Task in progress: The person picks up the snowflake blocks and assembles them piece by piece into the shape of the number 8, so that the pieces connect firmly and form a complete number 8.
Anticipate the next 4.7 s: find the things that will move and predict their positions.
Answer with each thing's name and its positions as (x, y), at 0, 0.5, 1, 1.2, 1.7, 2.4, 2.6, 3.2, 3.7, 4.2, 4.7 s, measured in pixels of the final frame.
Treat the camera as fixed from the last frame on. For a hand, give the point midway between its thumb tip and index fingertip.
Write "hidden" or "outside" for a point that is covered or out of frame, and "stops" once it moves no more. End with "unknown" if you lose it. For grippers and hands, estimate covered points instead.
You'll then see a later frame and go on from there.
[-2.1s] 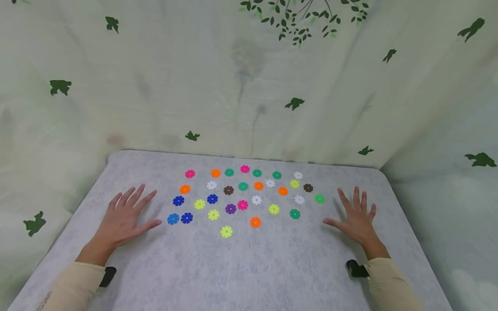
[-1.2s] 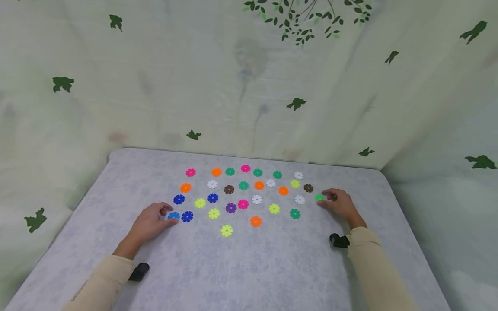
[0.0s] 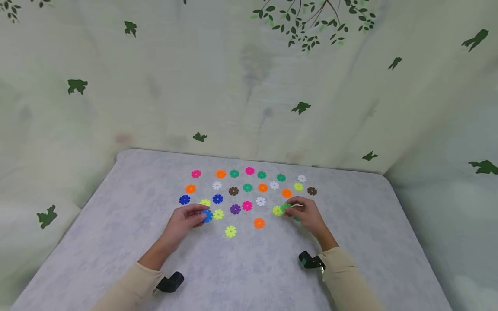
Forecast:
light blue snowflake block: (207, 216) (218, 217) (221, 214) (221, 214) (220, 212) (222, 214) (222, 213) (222, 218) (223, 220) (222, 226) (220, 225)
light green snowflake block: (286, 207) (244, 204) (231, 205) (229, 205) (229, 206) (228, 205) (228, 204) (228, 210) (227, 210) (228, 215) (224, 214)
left hand: (200, 211) (211, 212) (212, 209) (212, 209) (212, 208) (214, 207) (213, 207) (214, 210) (215, 213) (221, 217) (217, 213)
right hand: (277, 207) (236, 205) (225, 204) (223, 204) (224, 204) (221, 203) (222, 203) (221, 209) (223, 207) (223, 214) (249, 218)

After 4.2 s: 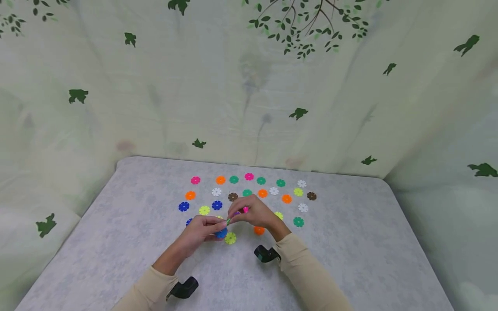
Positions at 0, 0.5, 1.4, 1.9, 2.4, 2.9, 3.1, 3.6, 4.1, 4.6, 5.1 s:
orange snowflake block: (259, 231) (259, 231) (251, 219) (233, 211) (230, 213) (228, 214) (228, 214) (229, 215) stops
right hand: (222, 220) (248, 223) (242, 215) (226, 207) (222, 208) (220, 210) (221, 210) (221, 210) (223, 213) (264, 214) (268, 217)

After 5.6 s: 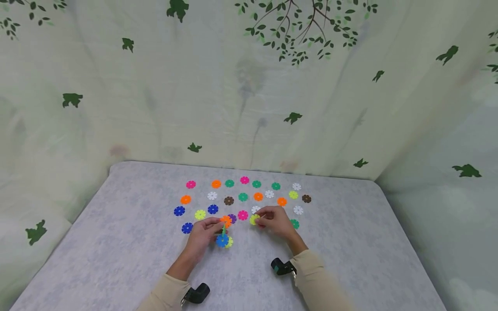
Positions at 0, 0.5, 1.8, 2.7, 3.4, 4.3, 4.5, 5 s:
light blue snowflake block: (223, 241) (223, 242) (227, 255) (234, 250) stops
light green snowflake block: (224, 231) (224, 231) (227, 246) (230, 242) stops
orange snowflake block: (226, 222) (227, 222) (229, 238) (228, 234) stops
yellow snowflake block: (254, 219) (236, 216) (237, 227) (231, 222) stops
dark green snowflake block: (295, 224) (295, 224) (295, 224) (295, 221) (241, 216) (238, 215) stops
left hand: (217, 222) (218, 222) (228, 228) (224, 223) stops
right hand: (248, 218) (229, 216) (228, 224) (284, 220) (232, 211) (228, 210) stops

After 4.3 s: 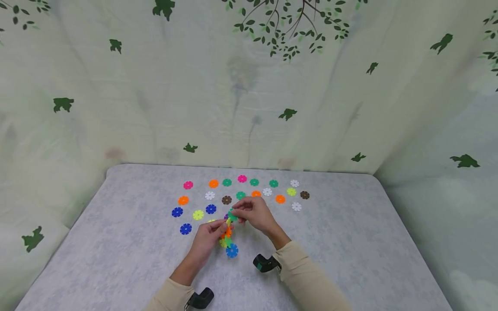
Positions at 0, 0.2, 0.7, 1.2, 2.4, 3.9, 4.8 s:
light blue snowflake block: (232, 251) (231, 251) (232, 250) (233, 249) (241, 253) (236, 267) (252, 258)
light green snowflake block: (228, 242) (228, 242) (228, 242) (229, 241) (234, 249) (230, 260) (243, 257)
orange snowflake block: (227, 233) (226, 234) (227, 232) (226, 232) (226, 242) (225, 251) (235, 255)
yellow snowflake block: (228, 223) (229, 223) (228, 223) (228, 223) (225, 234) (226, 242) (229, 247)
dark green snowflake block: (233, 215) (232, 215) (230, 214) (231, 214) (225, 225) (228, 234) (225, 240)
orange snowflake block: (280, 199) (280, 199) (280, 199) (280, 199) (280, 199) (231, 224) (228, 229)
right hand: (224, 210) (224, 210) (223, 211) (223, 210) (272, 201) (225, 222) (260, 207)

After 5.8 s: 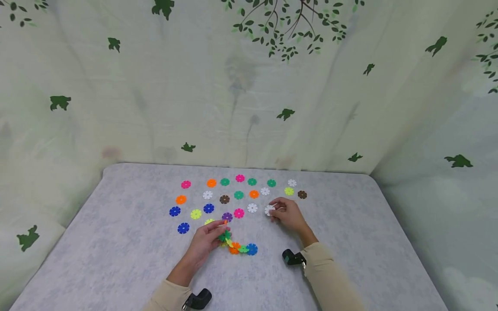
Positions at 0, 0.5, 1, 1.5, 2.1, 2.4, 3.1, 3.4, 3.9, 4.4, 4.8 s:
light blue snowflake block: (251, 250) (251, 254) (251, 255) (251, 253) (246, 259) (257, 250) (257, 248) (258, 248) (258, 249) (258, 250) (256, 257)
light green snowflake block: (244, 250) (243, 253) (242, 254) (242, 253) (238, 257) (250, 251) (250, 252) (250, 252) (250, 253) (250, 253) (248, 259)
orange snowflake block: (234, 248) (234, 250) (233, 250) (234, 250) (229, 253) (240, 251) (241, 254) (242, 254) (241, 254) (241, 255) (239, 259)
yellow snowflake block: (229, 243) (229, 244) (229, 244) (229, 244) (224, 246) (234, 246) (233, 250) stops
dark green snowflake block: (225, 236) (226, 237) (228, 237) (227, 237) (225, 240) (229, 240) (226, 246) stops
orange snowflake block: (226, 223) (226, 225) (227, 225) (226, 227) (225, 227) (228, 232) (225, 236) stops
white snowflake block: (269, 210) (228, 209) (227, 215) (227, 218) (228, 218) (227, 222) (224, 228) stops
brown snowflake block: (302, 194) (302, 194) (302, 194) (302, 194) (302, 194) (302, 194) (302, 194) (301, 194) (254, 210) (233, 218) (231, 222)
right hand: (261, 208) (221, 208) (221, 212) (220, 216) (221, 216) (220, 219) (297, 193) (293, 195) (247, 207) (226, 214) (226, 218)

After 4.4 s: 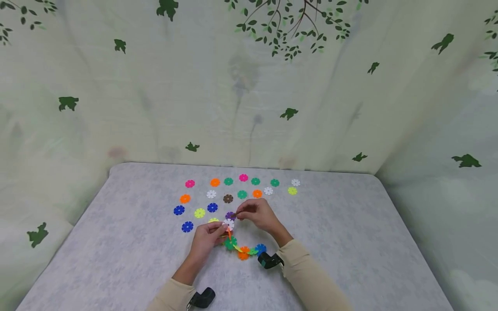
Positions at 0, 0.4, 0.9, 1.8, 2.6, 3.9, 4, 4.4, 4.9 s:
light blue snowflake block: (261, 250) (259, 256) (259, 258) (257, 266) (264, 265) (260, 269) (260, 267) (262, 261) (263, 254)
light green snowflake block: (253, 252) (251, 258) (252, 261) (248, 267) (256, 268) (254, 273) (257, 274) (262, 265) (262, 261)
orange snowflake block: (244, 254) (242, 258) (243, 262) (240, 269) (247, 270) (245, 275) (249, 276) (255, 272) (257, 270)
yellow snowflake block: (237, 249) (235, 252) (235, 257) (231, 264) (238, 266) (236, 270) (241, 272) (246, 273) (248, 272)
dark green snowflake block: (231, 244) (229, 246) (228, 250) (225, 258) (231, 260) (230, 264) (234, 267) (238, 272) (240, 274)
orange snowflake block: (230, 234) (229, 236) (227, 242) (223, 249) (229, 251) (228, 255) (231, 258) (231, 265) (233, 267)
white snowflake block: (229, 225) (229, 227) (228, 232) (226, 240) (229, 243) (228, 245) (230, 248) (226, 257) (227, 260)
brown snowflake block: (236, 217) (234, 220) (231, 225) (227, 230) (231, 231) (232, 236) (234, 239) (227, 246) (227, 250)
white snowflake block: hidden hidden hidden (255, 207) (241, 221) (234, 227) (234, 229) (228, 237) (227, 240)
left hand: (221, 224) (221, 225) (219, 229) (221, 230) (225, 231) (224, 234) (226, 234) (221, 237) (220, 240)
right hand: (230, 213) (229, 216) (226, 221) (248, 206) (234, 217) (227, 225) (226, 226) (231, 215) (235, 214)

